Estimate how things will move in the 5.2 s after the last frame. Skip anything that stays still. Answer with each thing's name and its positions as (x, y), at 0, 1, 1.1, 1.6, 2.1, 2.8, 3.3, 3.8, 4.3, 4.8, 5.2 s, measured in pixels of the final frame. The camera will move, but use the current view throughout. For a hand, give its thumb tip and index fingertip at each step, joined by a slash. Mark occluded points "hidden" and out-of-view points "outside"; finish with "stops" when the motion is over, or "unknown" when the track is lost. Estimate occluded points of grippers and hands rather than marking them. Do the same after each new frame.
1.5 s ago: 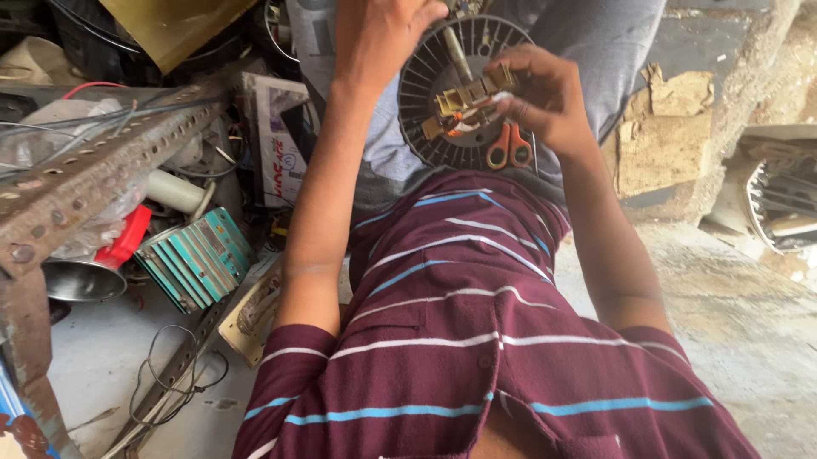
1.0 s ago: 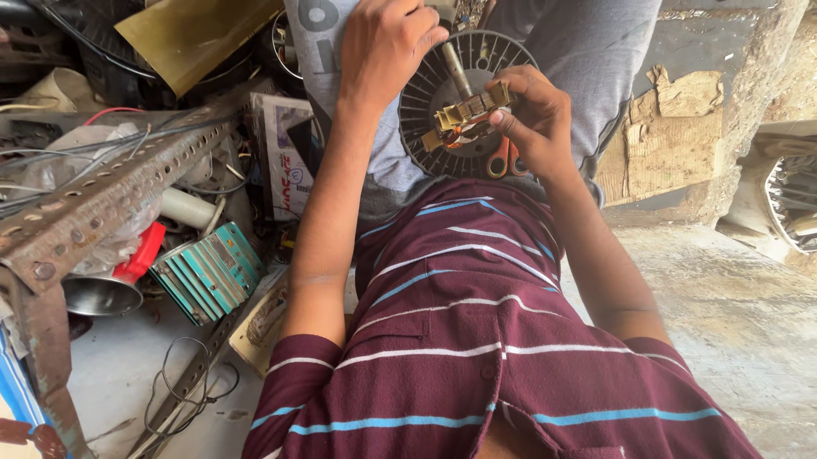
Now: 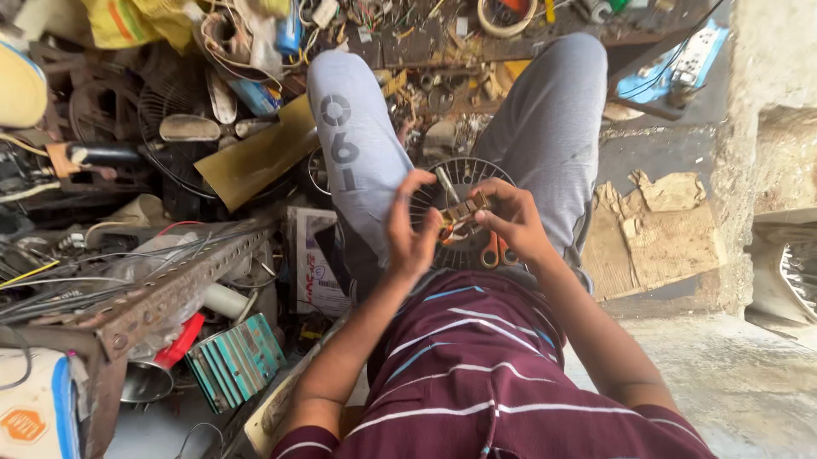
small motor stator with copper windings: (462, 214) (479, 216) (475, 215) (464, 206) (467, 202) (467, 192) (473, 205) (479, 218) stops
blue-handled screwdriver: hidden (518, 227) (518, 227) (523, 206) (544, 152) (526, 153) (536, 172) (546, 191) (553, 201) (540, 190) (538, 191)
left hand: (435, 206)/(419, 170) (487, 238)/(464, 194) (490, 231)/(467, 182) (483, 205)/(469, 170) (472, 195)/(469, 187) (479, 200)/(466, 193) (485, 214)/(477, 207) (489, 233)/(475, 226) (484, 231)/(471, 223) (483, 227)/(469, 221) (485, 229)/(465, 230)
right hand: (475, 218)/(471, 200) (512, 265)/(524, 232) (522, 264)/(530, 234) (537, 225)/(536, 203) (541, 147)/(534, 141) (514, 149)/(509, 145) (533, 181)/(527, 185) (533, 192)/(531, 194) (530, 206)/(535, 207) (521, 196)/(526, 197) (519, 199)/(525, 198)

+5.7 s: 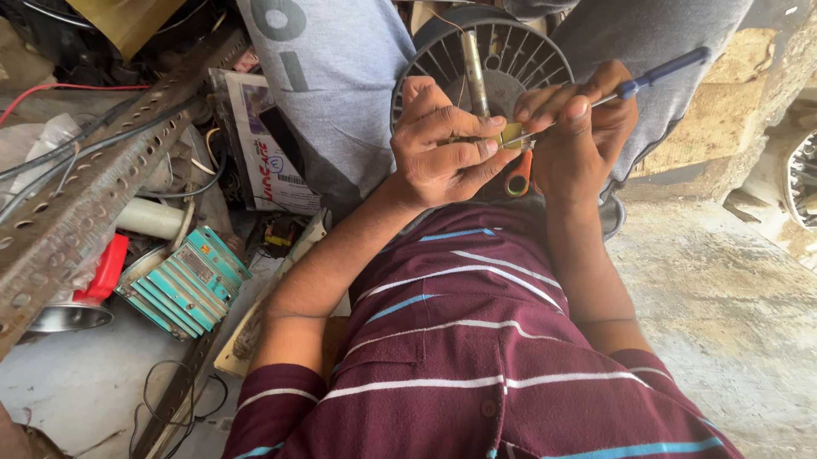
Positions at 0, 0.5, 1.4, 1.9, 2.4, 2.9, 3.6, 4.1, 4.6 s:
small motor stator with copper windings: (508, 135) (509, 136) (510, 135) (511, 136) (510, 140) (508, 136) (496, 140) (486, 143) (493, 144)
blue-handled screwdriver: (614, 94) (616, 100) (614, 94) (615, 99) (615, 101) (610, 96) (664, 138) (622, 113) (614, 105)
left hand: (520, 157)/(486, 156) (518, 153)/(482, 156) (519, 154)/(486, 155) (522, 157)/(488, 154) (523, 158)/(490, 157) (523, 151)/(496, 146) (509, 152)/(466, 60) (505, 150)/(467, 86) (504, 151)/(481, 103)
right hand: (582, 103)/(586, 97) (584, 104)/(590, 98) (582, 94)/(588, 94) (588, 112)/(589, 103) (582, 103)/(589, 100) (580, 91)/(583, 97) (664, 139)/(650, 132) (568, 120)/(571, 111) (569, 111)/(582, 111)

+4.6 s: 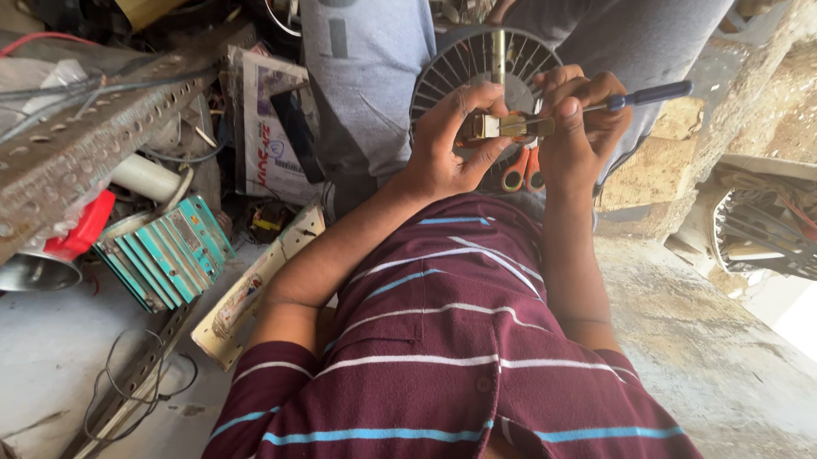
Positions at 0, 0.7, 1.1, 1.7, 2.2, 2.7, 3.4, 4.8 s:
blue-handled screwdriver: (603, 105) (593, 102) (595, 96) (589, 96) (589, 94) (552, 115) hidden hidden
left hand: (509, 139)/(498, 89) (506, 128)/(488, 92) (506, 129)/(488, 98) (500, 127)/(480, 97) (494, 125)/(470, 97) (460, 56)/(449, 4) (480, 61)/(466, 6) (499, 73)/(514, 46)
right hand: (568, 104)/(575, 112) (559, 105)/(568, 108) (561, 94)/(573, 104) (548, 91)/(562, 106) (541, 89)/(553, 101) (557, 134)/(572, 144) (523, 8)/(523, 12) (524, 29)/(529, 22)

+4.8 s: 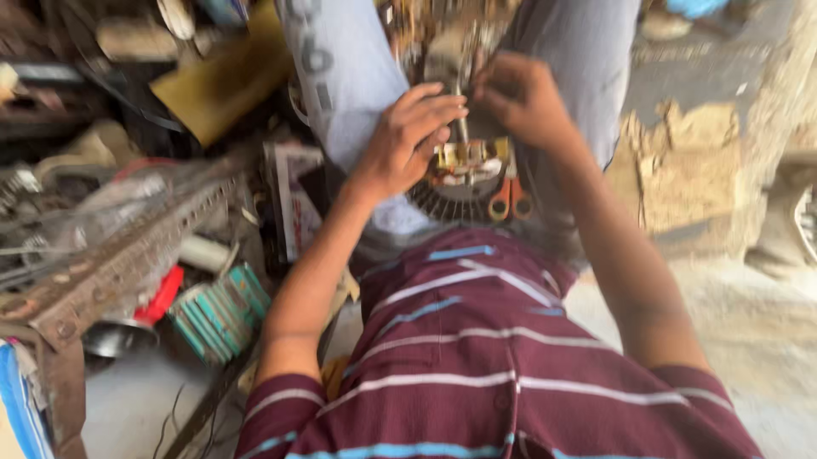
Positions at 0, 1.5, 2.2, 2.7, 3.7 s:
small motor stator with copper windings: (465, 161) (465, 161) (451, 161) stops
right hand: (478, 92)/(481, 86) (441, 113)/(443, 105) (462, 200)/(457, 177) (457, 106)/(451, 95) (454, 111)/(452, 89)

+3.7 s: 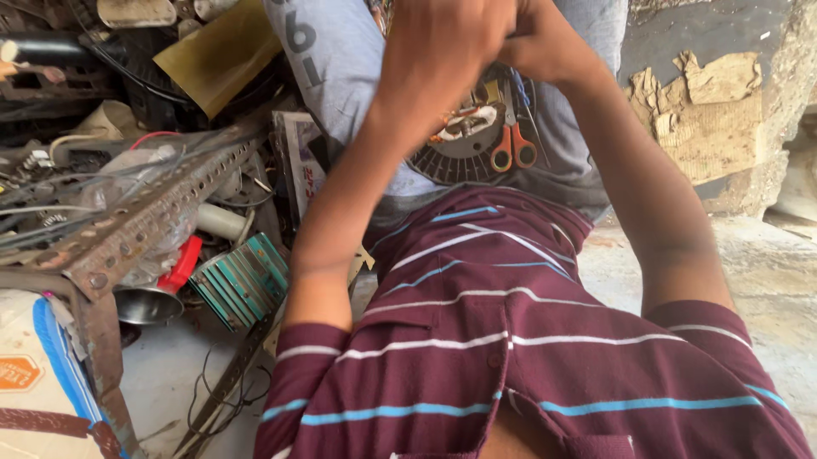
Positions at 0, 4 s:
left hand: (481, 21)/(479, 23) (475, 79)/(474, 74)

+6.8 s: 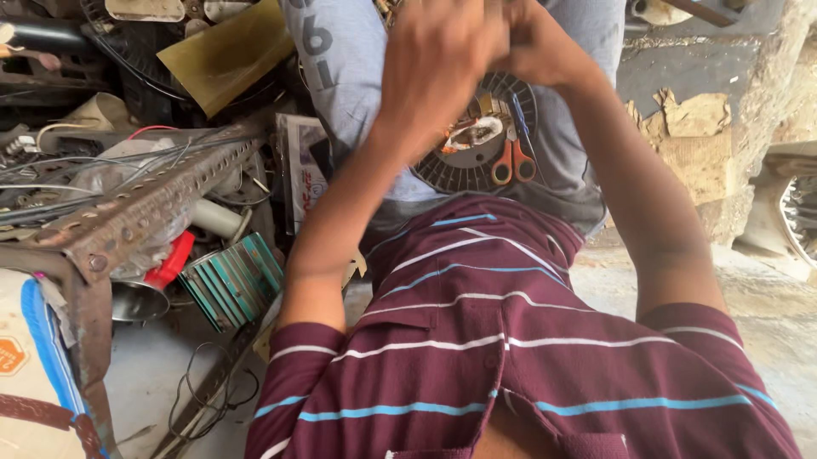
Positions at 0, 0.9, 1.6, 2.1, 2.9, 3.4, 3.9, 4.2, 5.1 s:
left hand: (478, 56)/(480, 50) (484, 59)/(480, 58) (426, 133)/(416, 140) (477, 92)/(474, 93) unknown
right hand: (472, 67)/(470, 50) (480, 55)/(470, 41) (483, 165)/(478, 154) (480, 64)/(476, 52) (472, 65)/(472, 32) (488, 153)/(482, 146) (471, 60)/(472, 40) (495, 99)/(490, 92) (485, 81)/(484, 77)

